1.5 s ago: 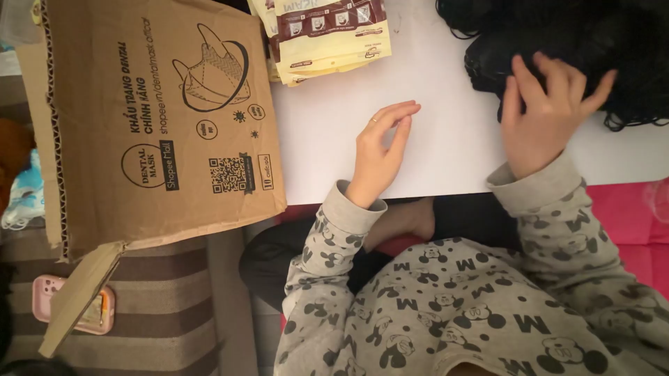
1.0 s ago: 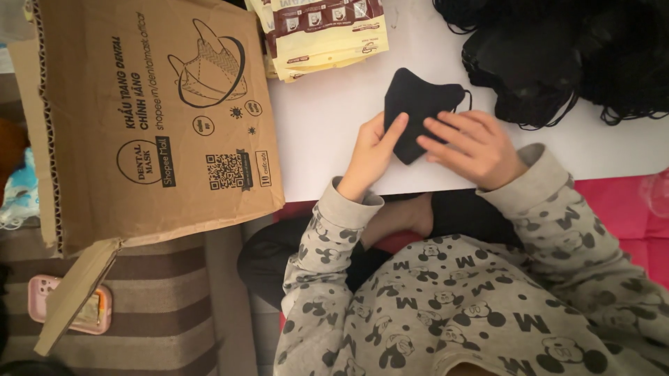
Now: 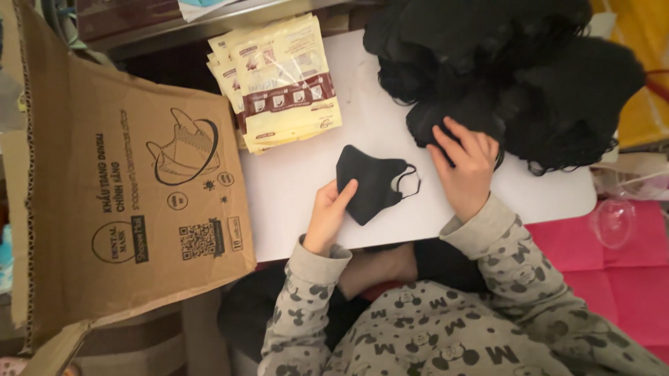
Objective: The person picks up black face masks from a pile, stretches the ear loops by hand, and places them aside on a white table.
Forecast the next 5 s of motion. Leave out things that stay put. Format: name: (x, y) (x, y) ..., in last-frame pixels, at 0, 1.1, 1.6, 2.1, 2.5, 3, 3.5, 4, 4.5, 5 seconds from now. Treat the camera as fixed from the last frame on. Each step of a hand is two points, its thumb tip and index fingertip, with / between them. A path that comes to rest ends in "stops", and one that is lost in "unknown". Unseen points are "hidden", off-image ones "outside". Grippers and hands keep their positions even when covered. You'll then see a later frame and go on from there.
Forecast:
black face mask stack: (368, 183) (374, 170) (373, 177) stops
black face mask: hidden hidden hidden hidden hidden hidden (447, 131) (447, 131) (445, 136) (385, 177)
left hand: (353, 177)/(363, 185) (365, 165)/(374, 171) (362, 171)/(371, 177) (365, 174)/(374, 183) (365, 174)/(374, 182) (366, 173)/(375, 180) (367, 173)/(377, 181) (366, 172)/(376, 181) (363, 175)/(373, 179) (352, 173)/(370, 175)
right hand: (432, 143)/(434, 128) (437, 143)/(438, 142) (429, 147)/(433, 135) (425, 143)/(429, 125) (427, 142)/(422, 124) (426, 143)/(426, 123) (429, 144)/(432, 122) (432, 149)/(438, 127) (451, 143)/(452, 144) (396, 208)/(394, 208)

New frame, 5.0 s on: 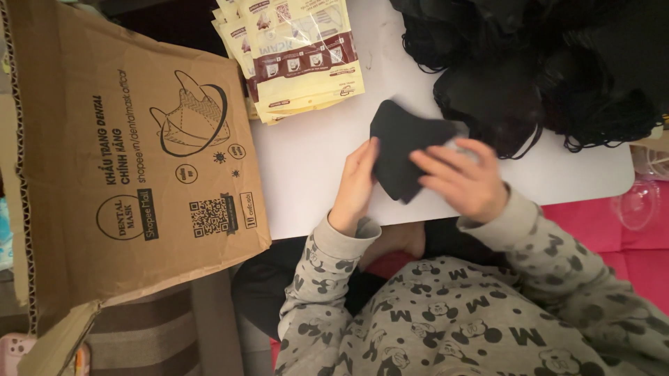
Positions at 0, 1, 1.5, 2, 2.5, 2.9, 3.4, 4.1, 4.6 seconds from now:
black face mask: hidden hidden (479, 98) (479, 98) (480, 100) (442, 142) (411, 146) (408, 143) (413, 134)
left hand: (373, 143)/(392, 145) (374, 136)/(396, 135) (378, 139)/(393, 142) (379, 140)/(394, 142) (379, 140)/(396, 137) (380, 141)/(395, 134) (371, 133)/(395, 128) (369, 135)/(386, 121) (368, 133)/(389, 120)
right hand: (424, 180)/(422, 181) (414, 172)/(419, 170) (467, 111)/(484, 93) (462, 116)/(478, 95) (487, 103)/(486, 92) (449, 179)/(434, 172) (434, 159)/(412, 154) (423, 168)/(402, 149) (415, 169)/(391, 156)

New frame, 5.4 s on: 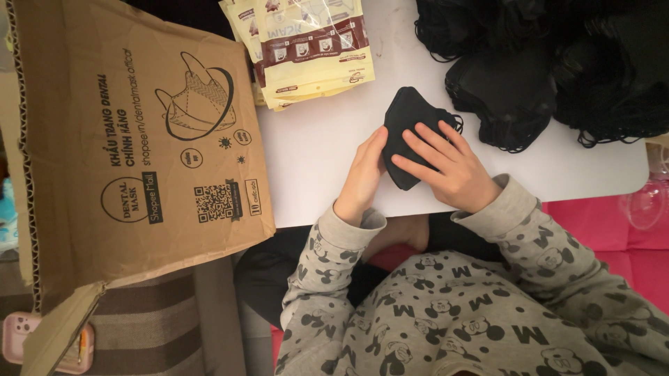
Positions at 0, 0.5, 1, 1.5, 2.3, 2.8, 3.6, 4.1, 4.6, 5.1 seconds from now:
black face mask: hidden (497, 90) (497, 90) (492, 89) (485, 129) (414, 136) (413, 137) hidden hidden hidden
right hand: (417, 166)/(393, 158) (416, 166)/(393, 157) (486, 96)/(509, 76) (493, 89)/(497, 83) (489, 175)/(476, 169) (424, 160)/(418, 164) (435, 157)/(421, 165) (444, 158)/(432, 147) (487, 98)/(498, 86) (506, 99)/(505, 95)

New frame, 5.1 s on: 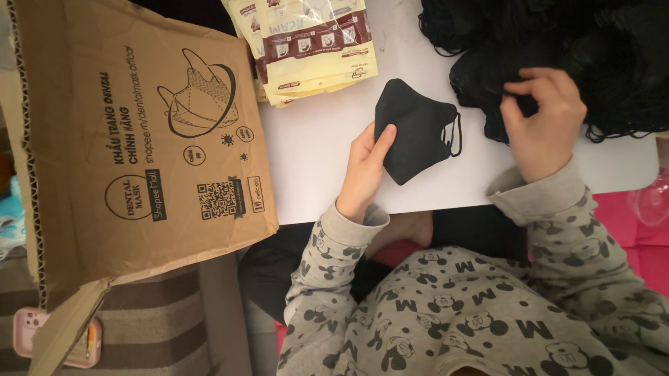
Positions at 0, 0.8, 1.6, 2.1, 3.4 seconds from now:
black face mask: (500, 81) (414, 129) (414, 130) hidden hidden
right hand: (511, 92)/(509, 87) (419, 156)/(398, 151) (428, 154)/(400, 148) (440, 189)/(423, 150) (516, 82)/(511, 75)

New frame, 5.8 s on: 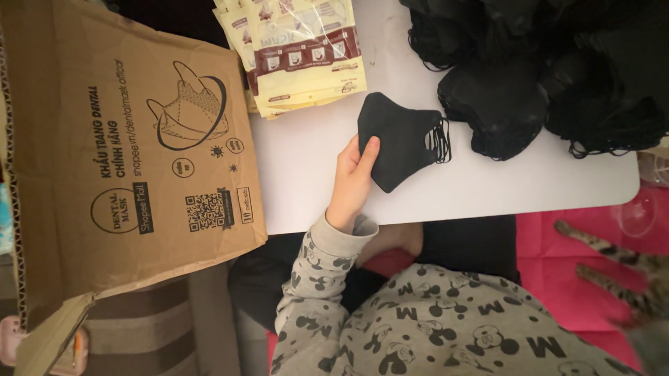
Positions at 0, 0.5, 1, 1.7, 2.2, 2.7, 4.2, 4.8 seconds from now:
black face mask: (491, 104) (491, 104) (491, 104) (491, 104) (481, 102) (479, 104) (400, 143) hidden

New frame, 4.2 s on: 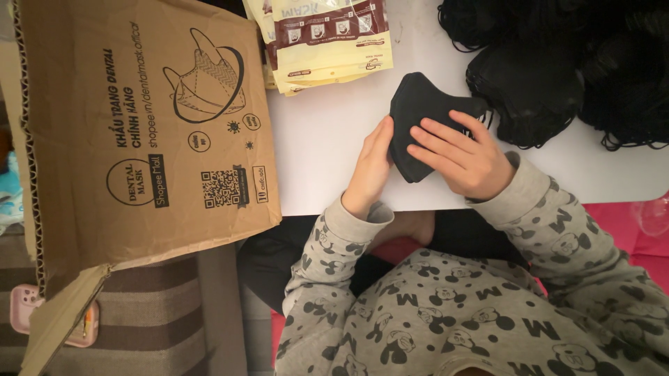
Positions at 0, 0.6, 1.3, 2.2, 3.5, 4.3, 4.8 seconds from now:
black face mask: (525, 90) (525, 90) (525, 90) (523, 90) (431, 129) (426, 125) (424, 125)
right hand: (428, 158)/(408, 148) (508, 87)/(519, 66) (510, 102)/(520, 76) (561, 73)/(564, 75) (447, 145)/(436, 143) (431, 157)/(406, 135) (429, 158)/(405, 133)

